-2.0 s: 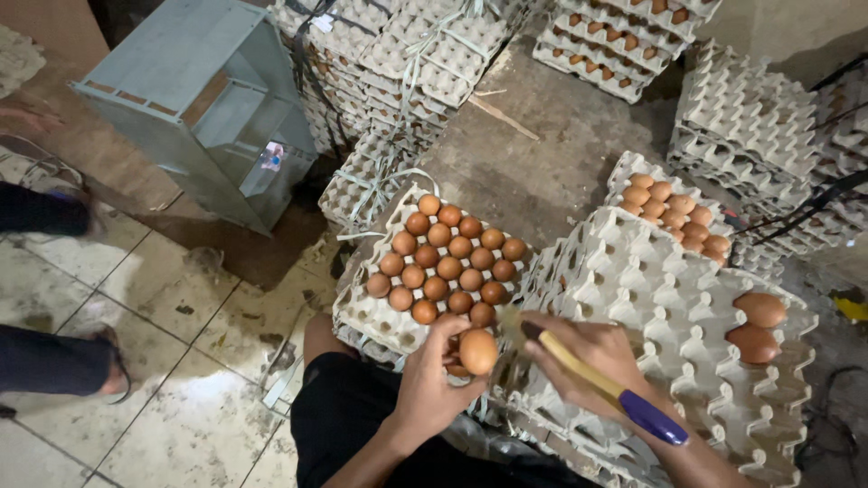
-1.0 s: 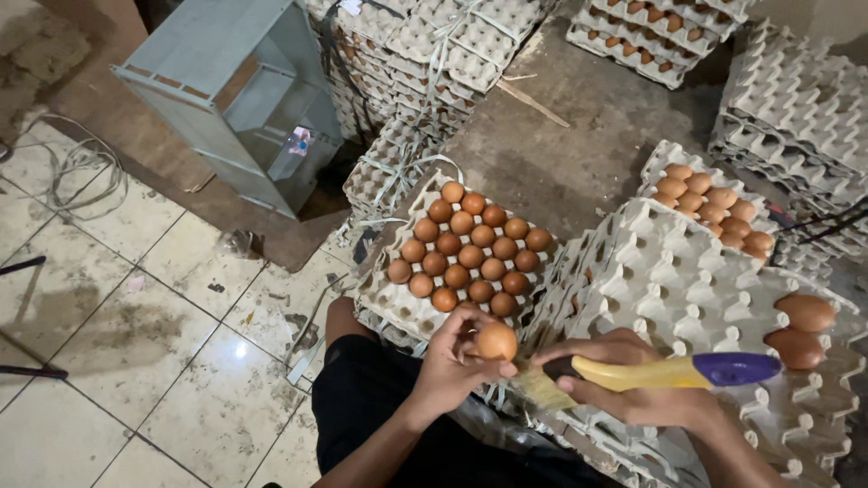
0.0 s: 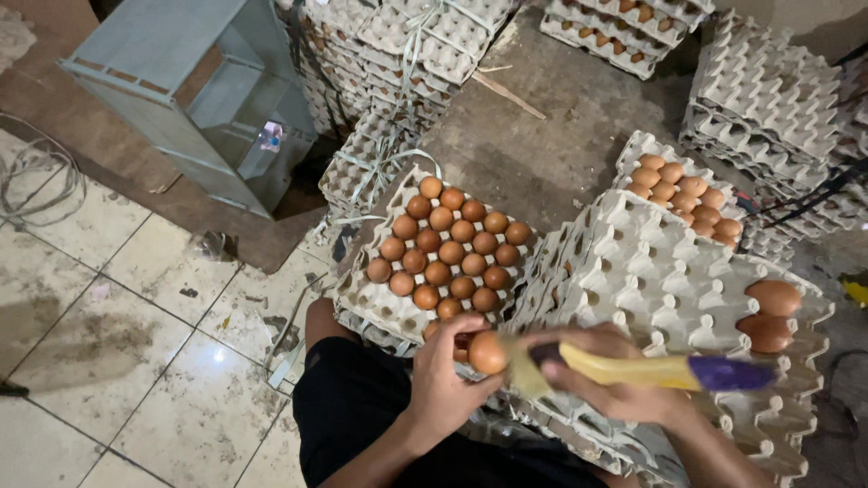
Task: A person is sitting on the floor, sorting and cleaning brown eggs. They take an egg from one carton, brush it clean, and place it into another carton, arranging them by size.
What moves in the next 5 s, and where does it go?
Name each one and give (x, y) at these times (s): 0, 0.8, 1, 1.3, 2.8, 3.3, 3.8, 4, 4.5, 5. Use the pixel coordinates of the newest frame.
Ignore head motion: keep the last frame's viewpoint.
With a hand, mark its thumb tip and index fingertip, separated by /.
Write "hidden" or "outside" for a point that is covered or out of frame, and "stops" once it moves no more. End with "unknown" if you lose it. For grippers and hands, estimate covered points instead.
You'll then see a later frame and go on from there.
yellow brush with purple handle tip: (635, 370) (648, 359) (648, 363) (658, 358) (622, 375) (610, 393) (578, 354) (579, 354) (577, 355) (553, 342)
brown egg: (487, 352) (490, 349) (491, 344) (498, 358) (483, 329) (482, 345) (421, 312) (416, 321) (418, 316) (423, 318)
left hand: (512, 371)/(485, 328) (504, 389)/(499, 333) (501, 389)/(498, 326) (510, 401)/(508, 340) (499, 360)/(491, 311) (505, 365)/(488, 325) (442, 336)/(421, 302) (427, 341)/(414, 310) (426, 335)/(415, 308) (418, 309)/(402, 273)
right hand: (547, 369)/(527, 352) (556, 373)/(535, 352) (565, 391)/(535, 371) (568, 375)/(541, 355) (561, 384)/(516, 364) (536, 374)/(523, 371) (538, 329)/(531, 303) (538, 325)/(527, 298) (541, 327)/(530, 301) (528, 325)/(528, 293)

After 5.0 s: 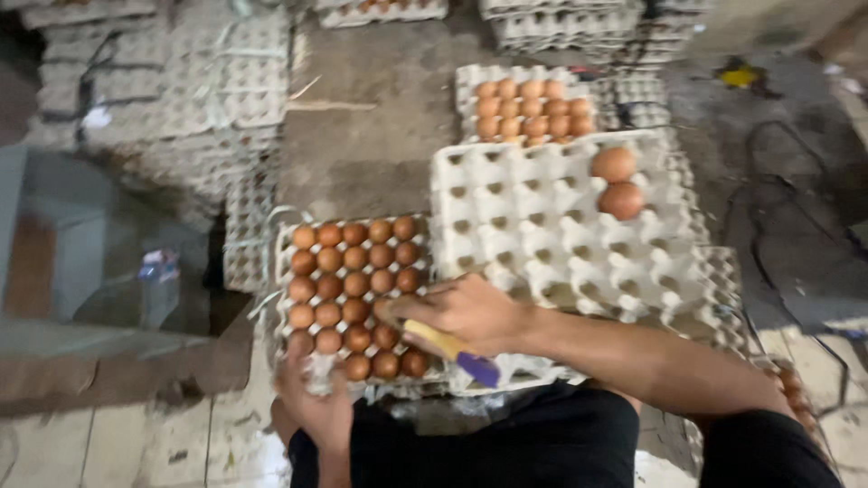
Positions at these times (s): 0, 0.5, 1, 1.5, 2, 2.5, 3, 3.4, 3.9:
yellow brush with purple handle tip: (437, 342) (457, 342) (484, 341) (459, 318) (474, 363) (474, 353) (464, 334) (462, 338) (463, 342)
brown egg: (621, 201) (630, 195) (635, 193) (356, 231) (383, 344) (374, 343) stops
left hand: (336, 369)/(297, 350) (621, 234)/(635, 189) (646, 209)/(639, 191) (334, 237)/(360, 206) (362, 349)/(387, 329) (361, 354)/(372, 326) (384, 358)/(357, 315) (394, 364)/(359, 331) (397, 358)/(361, 333)
right hand: (405, 342)/(391, 312) (436, 322)/(443, 323) (427, 306)/(428, 305) (413, 329)/(408, 310) (413, 368)/(395, 350) (415, 362)/(394, 345) (410, 345)/(401, 333) (409, 366)/(392, 349) (407, 364)/(397, 351)

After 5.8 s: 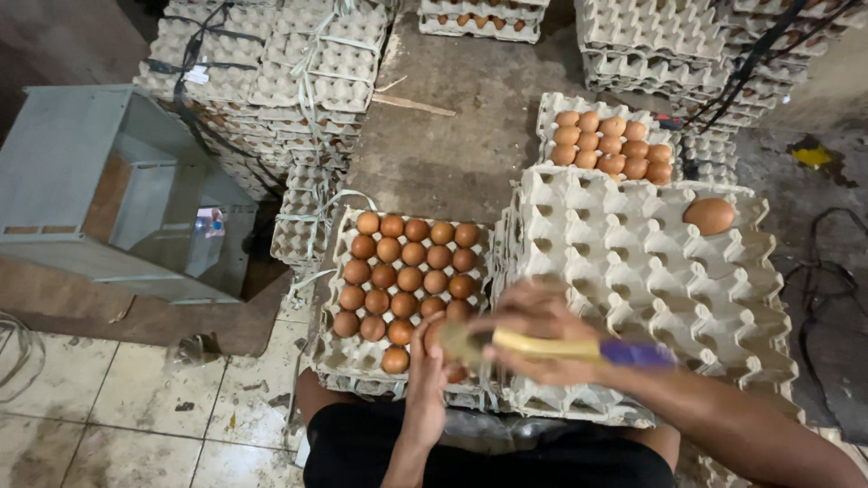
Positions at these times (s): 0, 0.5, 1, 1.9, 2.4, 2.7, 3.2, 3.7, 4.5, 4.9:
yellow brush with purple handle tip: (556, 348) (540, 359) (556, 328) (542, 331) (520, 333) (522, 334) (530, 328) (532, 323) (543, 341) (547, 338)
brown egg: (441, 339) (443, 344) (384, 344) (369, 353) stops
brown egg: (709, 216) (709, 216) (709, 216) (709, 216) (709, 216) (709, 216) (715, 214) (500, 133) (438, 347) (437, 347)
left hand: (435, 354)/(443, 324) (393, 359)/(432, 320) (389, 356)/(375, 333) (387, 359)/(364, 356) (368, 339)/(341, 328) (590, 206)/(599, 170) (723, 240)/(741, 210) (505, 149)/(513, 118) (433, 356)/(445, 325) (452, 371)/(443, 334)
right hand: (485, 357)/(470, 330) (478, 376)/(476, 368) (490, 329)/(474, 307) (486, 330)/(471, 304) (481, 332)/(468, 310) (475, 339)/(489, 334) (481, 351)/(493, 344) (485, 330)/(473, 306) (486, 356)/(469, 329) (485, 359)/(465, 337)

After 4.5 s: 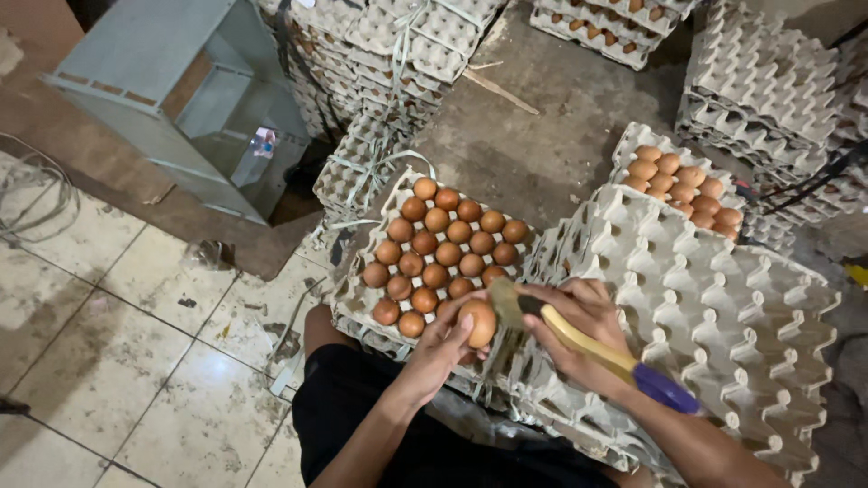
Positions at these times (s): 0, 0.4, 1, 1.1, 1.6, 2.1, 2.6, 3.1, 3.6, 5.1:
brown egg: (475, 323) (473, 322) (476, 332) (479, 329) (480, 332) (476, 331) (476, 330) (472, 317) (479, 331) (362, 297)
left hand: (473, 328)/(488, 304) (486, 348)/(484, 312) (495, 357)/(480, 311) (495, 355)/(481, 313) (493, 355)/(483, 316) (493, 360)/(484, 301) (484, 380)/(489, 317) (487, 342)/(484, 305) (483, 351)/(476, 315) (382, 308)/(361, 291)
right hand: (530, 344)/(519, 314) (527, 346)/(511, 321) (520, 348)/(509, 326) (520, 348)/(513, 319) (524, 342)/(513, 318) (521, 347)/(509, 333) (517, 361)/(502, 344) (527, 340)/(512, 319) (521, 352)/(507, 329) (518, 331)/(507, 309)

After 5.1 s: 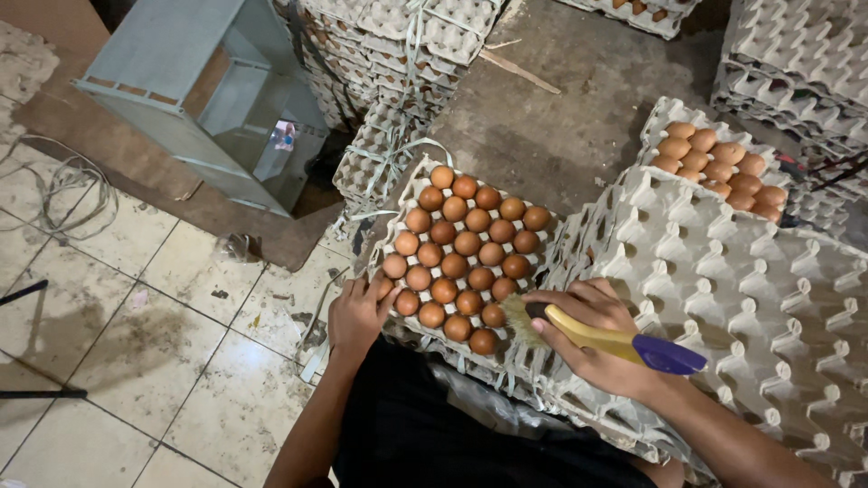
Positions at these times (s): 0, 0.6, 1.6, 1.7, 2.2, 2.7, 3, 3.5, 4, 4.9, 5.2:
yellow brush with purple handle tip: (602, 340) (673, 363) (719, 344) (714, 343) (706, 340) (712, 341) (743, 327) (407, 215) (448, 243) (450, 254) (453, 245)
grey cardboard egg tray: (719, 314) (719, 314) (739, 336) (736, 335) (730, 333) (732, 336) (755, 313) (424, 214) (465, 251) stops
left hand: (401, 299)/(380, 283) (396, 300)/(382, 283) (396, 308)/(384, 281) (393, 307)/(385, 285) (389, 308)/(382, 287) (390, 309)/(376, 284) (386, 308)/(364, 279) (300, 324)/(307, 306) (354, 309)/(358, 299) (384, 312)/(375, 323) (361, 319)/(366, 333)
right hand: (536, 324)/(524, 302) (597, 339)/(570, 307) (701, 370)/(731, 277) (704, 372)/(731, 281) (688, 368)/(717, 297) (699, 369)/(721, 295) (725, 359)/(747, 272) (410, 255)/(441, 214) (451, 266)/(471, 248) (438, 273)/(466, 237) (438, 270)/(468, 249)

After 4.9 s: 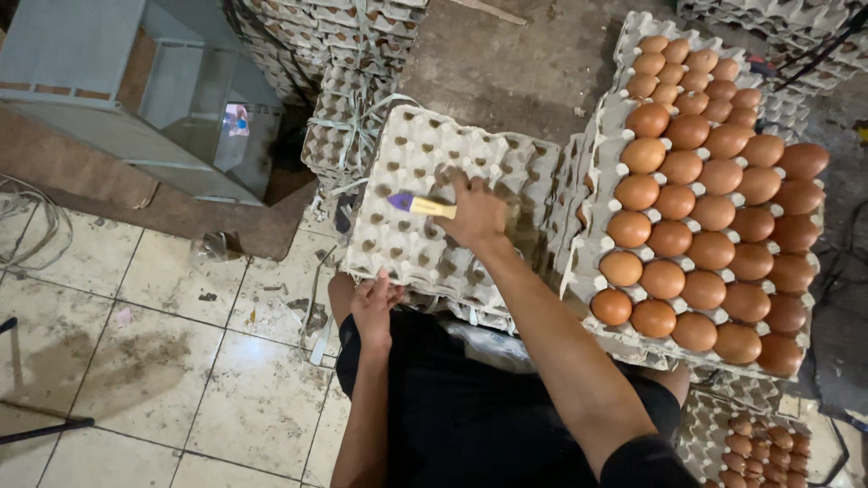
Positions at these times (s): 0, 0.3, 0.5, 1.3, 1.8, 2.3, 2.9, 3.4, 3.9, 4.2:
yellow brush with purple handle tip: (442, 209) (444, 198) (479, 293) (508, 386) (596, 386) (606, 416) (693, 411) (658, 369) (667, 377) (652, 381)
brown egg: (612, 306) (612, 306) (612, 306) (612, 306) (612, 306) (615, 305) (489, 293) (514, 311) (517, 339) (507, 349)
left hand: (385, 280)/(377, 294) (362, 292)/(370, 305) (383, 272)/(361, 277) (532, 216)/(525, 172) (578, 246)/(568, 211) (634, 328)/(632, 290) (482, 287)/(515, 282) (514, 308)/(532, 312) (527, 357)/(529, 327) (526, 376)/(520, 329)
right hand: (433, 230)/(455, 188) (435, 226)/(460, 200) (458, 304)/(466, 286) (493, 408)/(487, 367) (572, 384)/(548, 360) (570, 430)/(566, 371) (612, 383)/(588, 353) (581, 349)/(564, 322) (592, 348)/(580, 325) (581, 360)/(564, 337)

